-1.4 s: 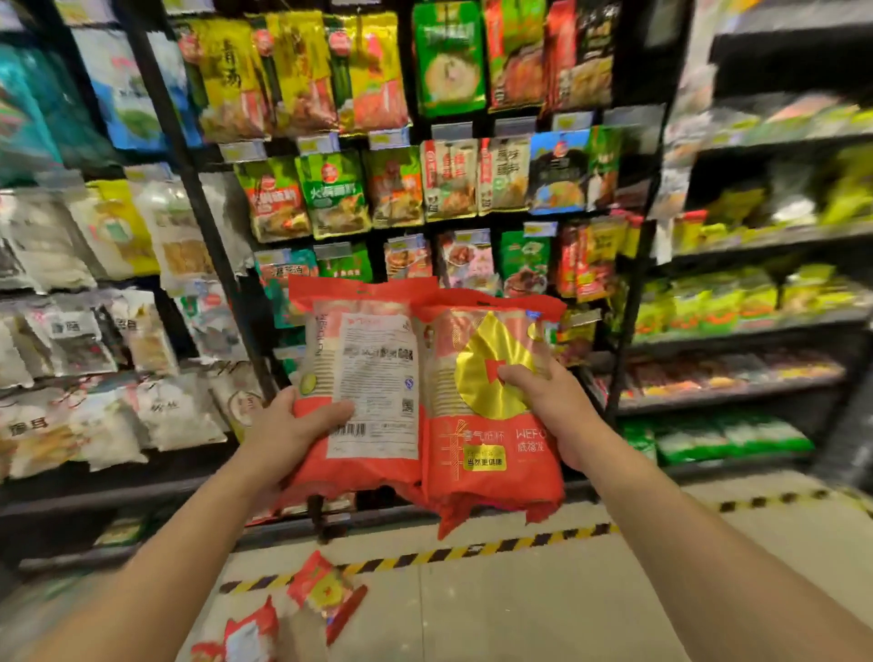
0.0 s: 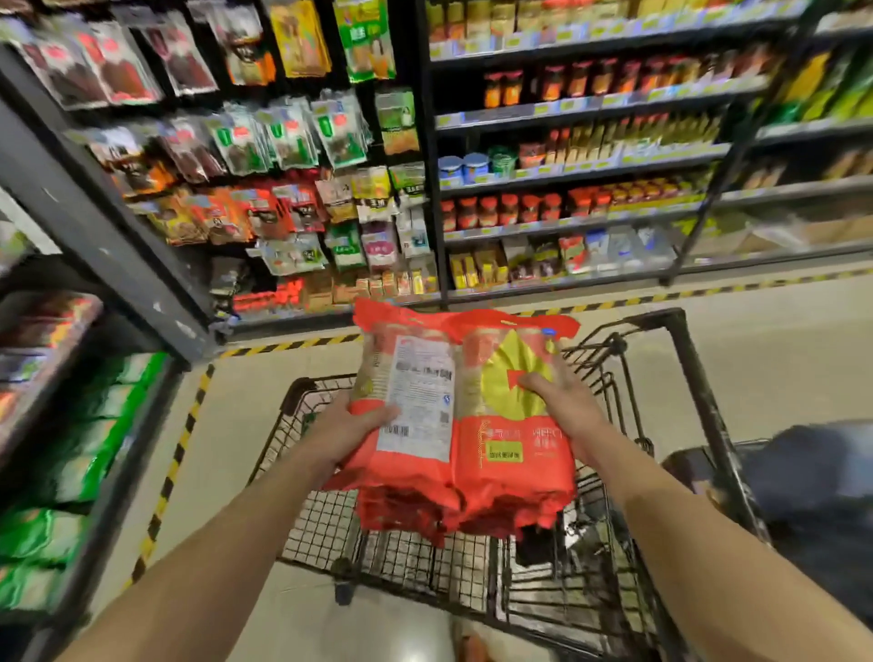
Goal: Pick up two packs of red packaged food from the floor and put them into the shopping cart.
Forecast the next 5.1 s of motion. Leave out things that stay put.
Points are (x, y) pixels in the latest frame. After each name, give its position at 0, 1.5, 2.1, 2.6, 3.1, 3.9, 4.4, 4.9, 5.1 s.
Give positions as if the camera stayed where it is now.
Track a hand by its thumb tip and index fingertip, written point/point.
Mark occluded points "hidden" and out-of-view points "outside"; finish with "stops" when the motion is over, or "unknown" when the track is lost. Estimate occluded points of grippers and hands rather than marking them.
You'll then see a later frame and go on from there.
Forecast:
red food pack with white label: (404, 403) (436, 408) (421, 447) hidden hidden hidden hidden hidden hidden
red food pack with gold emblem: (511, 410) (518, 424) (515, 383) hidden hidden hidden hidden hidden hidden
left hand: (410, 411)/(387, 393) (430, 409)/(384, 401) (209, 441)/(144, 430) unknown
right hand: (514, 381)/(539, 345) (520, 395)/(557, 395) (351, 373)/(384, 340) outside unknown

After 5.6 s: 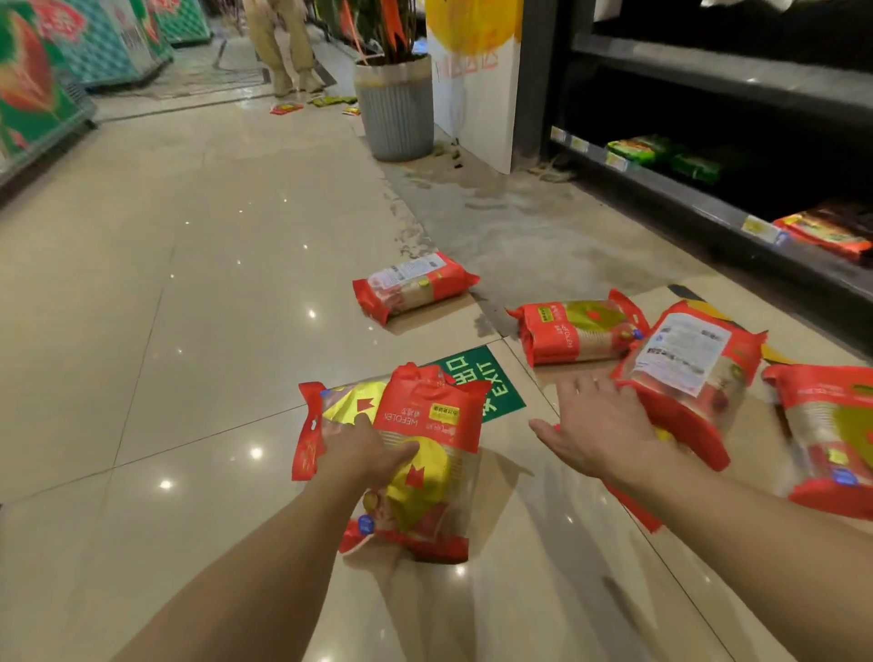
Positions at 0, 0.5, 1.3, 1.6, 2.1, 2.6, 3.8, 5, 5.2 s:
red food pack with gold emblem: (423, 464) (429, 471) (528, 379) (545, 377) (536, 376) (537, 364) hidden hidden hidden
red food pack with white label: (686, 369) (686, 369) (678, 374) (677, 375) (681, 379) (670, 355) hidden hidden hidden
left hand: (423, 437)/(368, 425) (434, 453)/(405, 447) (535, 350)/(513, 353) (552, 345)/(524, 349) (544, 346)/(518, 354) (546, 327)/(513, 335) unknown
right hand: (528, 415)/(561, 382) (560, 418)/(594, 393) (728, 356)/(780, 381) (724, 348)/(732, 391) (692, 357)/(721, 382) (695, 339)/(711, 342) unknown

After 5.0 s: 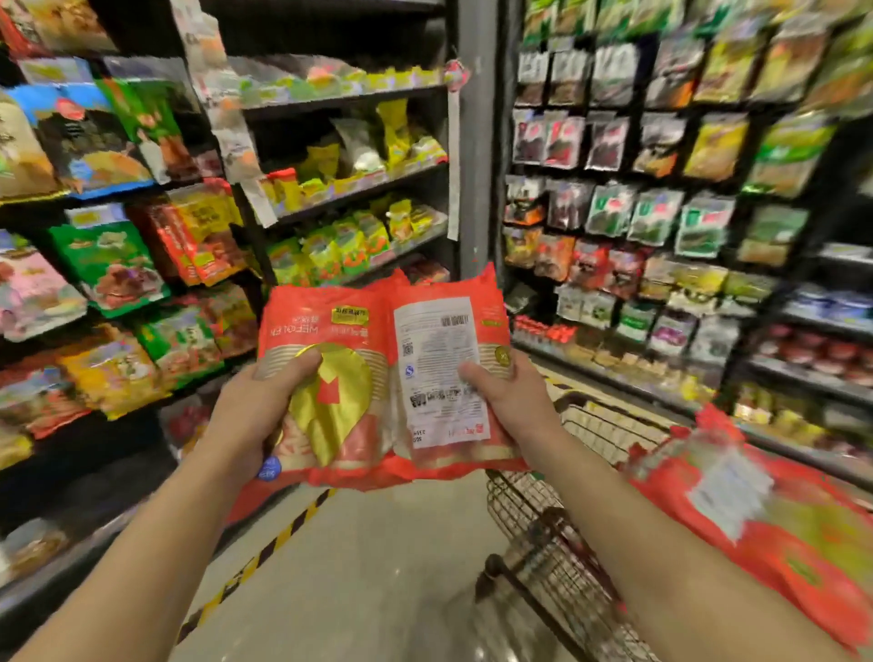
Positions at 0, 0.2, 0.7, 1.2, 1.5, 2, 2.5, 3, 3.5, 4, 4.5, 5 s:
red food pack with gold emblem: (327, 386) (464, 359) (639, 351) (733, 398) (783, 431) (783, 469) (780, 486) (805, 480) (805, 480) hidden hidden hidden
red food pack with white label: (450, 375) (567, 374) (762, 407) outside outside outside outside outside outside hidden hidden hidden
left hand: (323, 352)/(310, 359) (458, 332)/(438, 337) (644, 334)/(623, 349) (739, 389)/(730, 393) (783, 420)/(769, 428) (773, 462)/(759, 466) (780, 476)/(717, 431) (780, 444)/(712, 416) (574, 363)/(532, 345) (190, 466)/(134, 463) outside unknown
right hand: (455, 367)/(474, 356) (572, 373)/(589, 363) (771, 401)/(813, 422) outside outside outside outside outside (655, 392)/(675, 382) (309, 438)/(338, 405) outside outside

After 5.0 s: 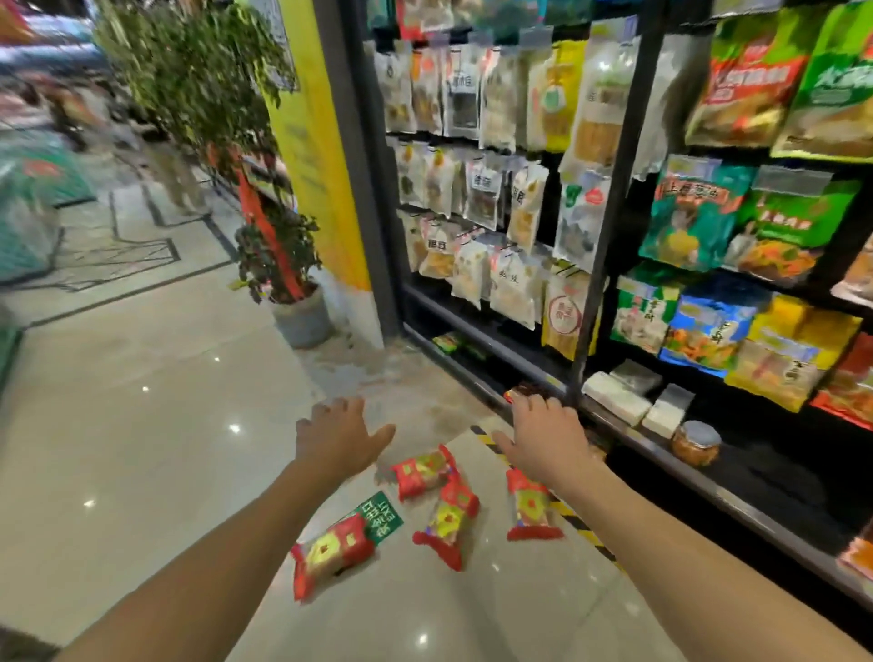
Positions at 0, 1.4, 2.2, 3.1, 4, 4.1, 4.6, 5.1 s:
red food pack with gold emblem: (331, 553) (331, 553) (331, 553) (351, 539) (366, 543) (364, 542) (366, 545) (380, 523)
red food pack with gold emblem: (449, 520) (449, 520) (449, 520) (440, 524) (437, 524) (437, 526) (429, 528) (423, 511)
left hand: (396, 420)/(358, 401) (376, 514)/(361, 507) (390, 526)/(377, 514) (357, 532)/(352, 529) (372, 544)/(352, 532) (372, 544)/(350, 535) (374, 533)/(354, 540) (377, 501)/(374, 506)
right hand: (493, 428)/(517, 399) (407, 506)/(421, 487) (441, 515)/(459, 506) (436, 509)/(464, 519) (428, 513)/(453, 513) (428, 516)/(453, 514) (420, 517)/(443, 513) (418, 506)/(434, 493)

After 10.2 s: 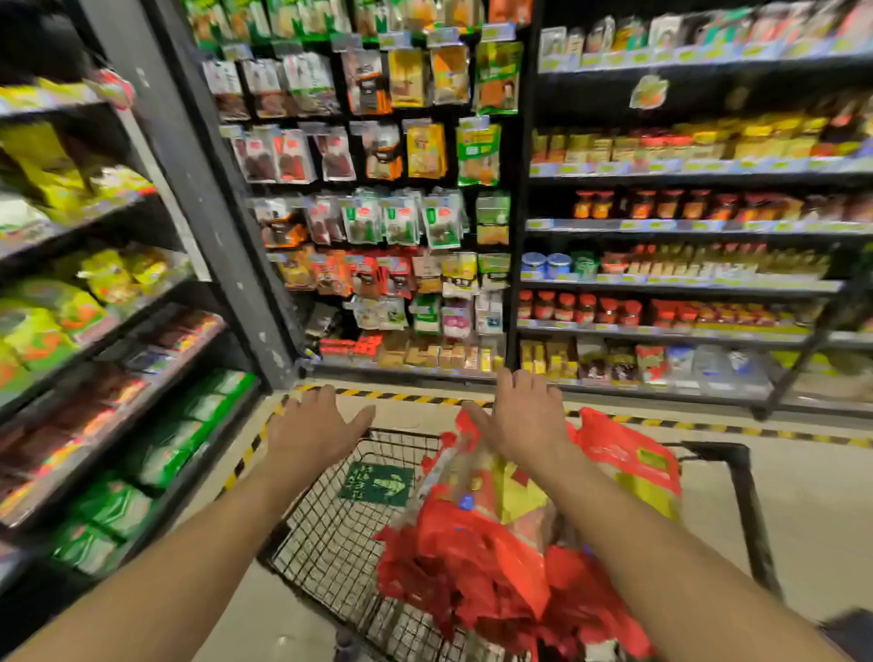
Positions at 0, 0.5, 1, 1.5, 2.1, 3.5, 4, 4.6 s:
left hand: (376, 401)/(329, 387) outside unknown
right hand: (465, 400)/(506, 378) outside unknown

